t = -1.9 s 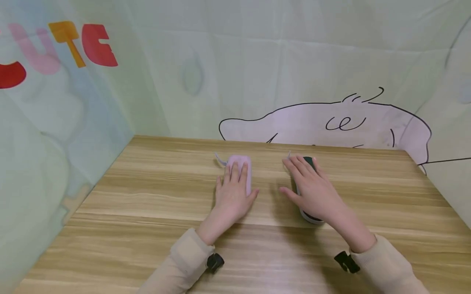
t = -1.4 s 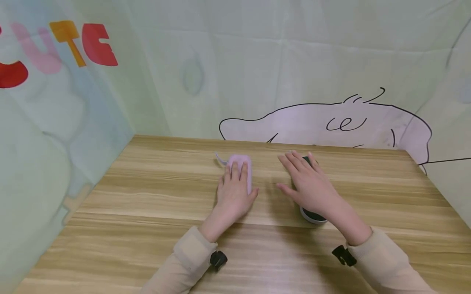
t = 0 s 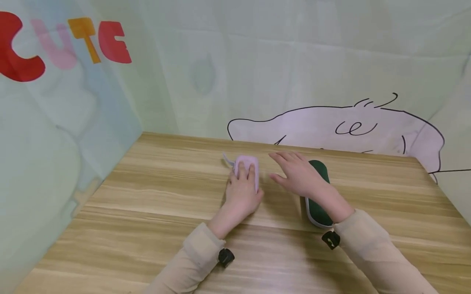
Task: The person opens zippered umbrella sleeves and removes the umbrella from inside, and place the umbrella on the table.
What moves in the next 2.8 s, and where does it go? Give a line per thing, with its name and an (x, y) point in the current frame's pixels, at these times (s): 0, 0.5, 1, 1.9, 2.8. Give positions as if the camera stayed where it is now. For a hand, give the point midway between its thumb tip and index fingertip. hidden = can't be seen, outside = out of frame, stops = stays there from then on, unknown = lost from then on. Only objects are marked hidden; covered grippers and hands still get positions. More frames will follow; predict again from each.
right hand: (260, 164) (256, 164) (250, 166) (247, 164) (252, 160)

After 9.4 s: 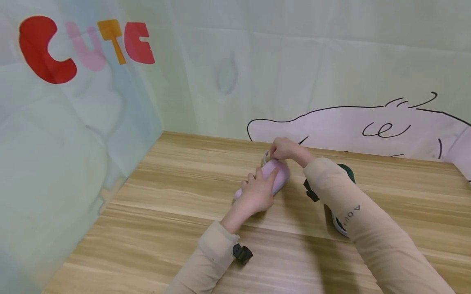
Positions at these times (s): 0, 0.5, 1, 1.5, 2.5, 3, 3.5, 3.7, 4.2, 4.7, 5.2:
right hand: (265, 158) (266, 159) (269, 161) (272, 163) (279, 167) (280, 168) (283, 171) (285, 171) (286, 173) stops

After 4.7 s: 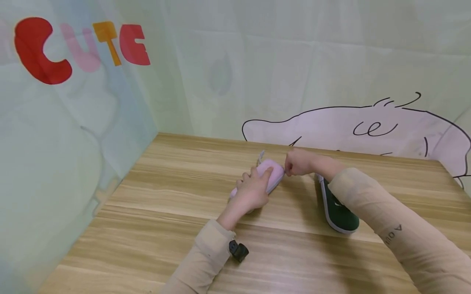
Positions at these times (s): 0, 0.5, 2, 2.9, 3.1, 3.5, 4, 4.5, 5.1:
right hand: (281, 173) (281, 173) (279, 175) (277, 177) (276, 178) (276, 179) (276, 180) stops

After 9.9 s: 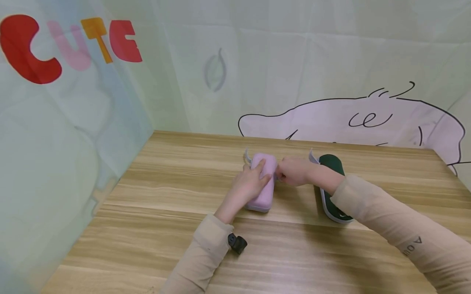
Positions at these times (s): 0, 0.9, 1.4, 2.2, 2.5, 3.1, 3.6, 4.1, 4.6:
right hand: (273, 179) (273, 180) (272, 181) (272, 183) (272, 184) (271, 185) (271, 187) stops

